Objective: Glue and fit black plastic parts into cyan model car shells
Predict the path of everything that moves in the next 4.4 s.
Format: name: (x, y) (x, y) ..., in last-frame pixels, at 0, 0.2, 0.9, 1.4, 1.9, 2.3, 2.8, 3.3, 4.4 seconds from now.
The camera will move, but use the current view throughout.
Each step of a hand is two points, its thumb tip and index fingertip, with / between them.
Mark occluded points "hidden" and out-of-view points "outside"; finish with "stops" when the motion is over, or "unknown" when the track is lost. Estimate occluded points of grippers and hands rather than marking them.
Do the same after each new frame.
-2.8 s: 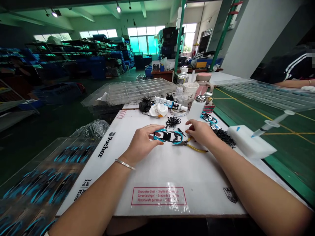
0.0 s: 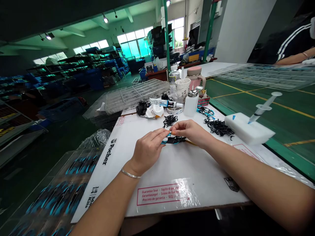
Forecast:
left hand: (163, 141)/(170, 132) (164, 142)/(172, 134) (164, 143)/(174, 137) (163, 142)/(173, 136) (164, 143)/(173, 137) (164, 142)/(173, 137) (161, 140)/(170, 135) (161, 142)/(172, 136) (163, 144)/(173, 139)

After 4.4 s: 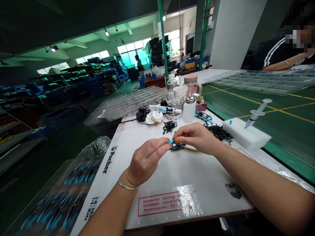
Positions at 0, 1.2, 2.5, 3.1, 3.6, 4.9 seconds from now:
cyan and black model car shell: (176, 146) (148, 127) (152, 131) (153, 132) (152, 136) (156, 132)
white wiping cloth: (154, 117) (154, 117) (198, 105) (195, 108) (165, 145) (188, 132)
left hand: (163, 151)/(172, 146) (145, 135)/(139, 125) (149, 138)/(145, 126) (148, 138)/(147, 128) (148, 138)/(150, 130) (154, 139)/(150, 128)
right hand: (174, 140)/(174, 142) (166, 121)/(164, 121) (196, 95)/(191, 95) (195, 101)/(189, 102) (161, 126)/(151, 130) (185, 115)/(177, 118)

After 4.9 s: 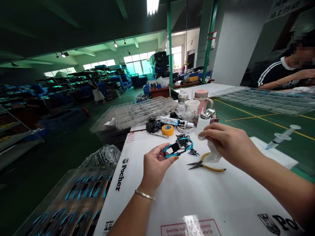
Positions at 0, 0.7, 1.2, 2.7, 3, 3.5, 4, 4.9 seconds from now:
cyan and black model car shell: (177, 148) (176, 152) (176, 151) (173, 147) (173, 146) (166, 144) (175, 147) (174, 153)
white wiping cloth: (213, 152) (197, 168) (216, 134) (194, 161) (198, 156) (169, 119) (158, 133) (158, 133)
left hand: (177, 156)/(170, 143) (178, 155)/(172, 147) (177, 153)/(172, 148) (170, 148)/(167, 147) (169, 148)/(166, 147) (166, 146)/(161, 142) (174, 156)/(167, 141) (166, 148)/(163, 138)
right hand: (212, 135)/(201, 136) (195, 149)/(187, 148) (215, 117)/(208, 117) (191, 148)/(182, 148) (198, 140)/(187, 140) (166, 103)/(165, 103) (183, 136)/(184, 145) (183, 157)/(181, 156)

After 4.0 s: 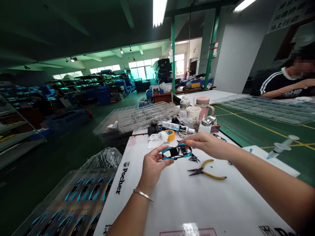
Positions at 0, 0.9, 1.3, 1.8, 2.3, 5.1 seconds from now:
cyan and black model car shell: (176, 152) (175, 158) (175, 160) (175, 160) (176, 160) hidden
left hand: (175, 161)/(168, 146) (167, 152)/(164, 143) (167, 154)/(165, 145) (167, 154)/(165, 145) (167, 154)/(164, 147) (69, 194)/(64, 191)
right hand: (184, 142)/(185, 151) (184, 162)/(182, 161) (184, 165)/(182, 164) stops

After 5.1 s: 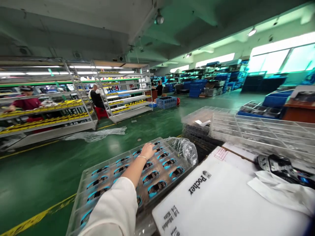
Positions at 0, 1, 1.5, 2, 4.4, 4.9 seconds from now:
clear plastic tray of car shells: (135, 184) (131, 176) (115, 155) (184, 198) hidden hidden
brown printed cardboard sheet: hidden outside outside outside (139, 179) (100, 152)
left hand: (156, 151)/(155, 147) (130, 172)/(129, 164) (111, 158)/(114, 145) (169, 190)/(195, 146) (108, 182)/(106, 177) (64, 148)/(67, 141)

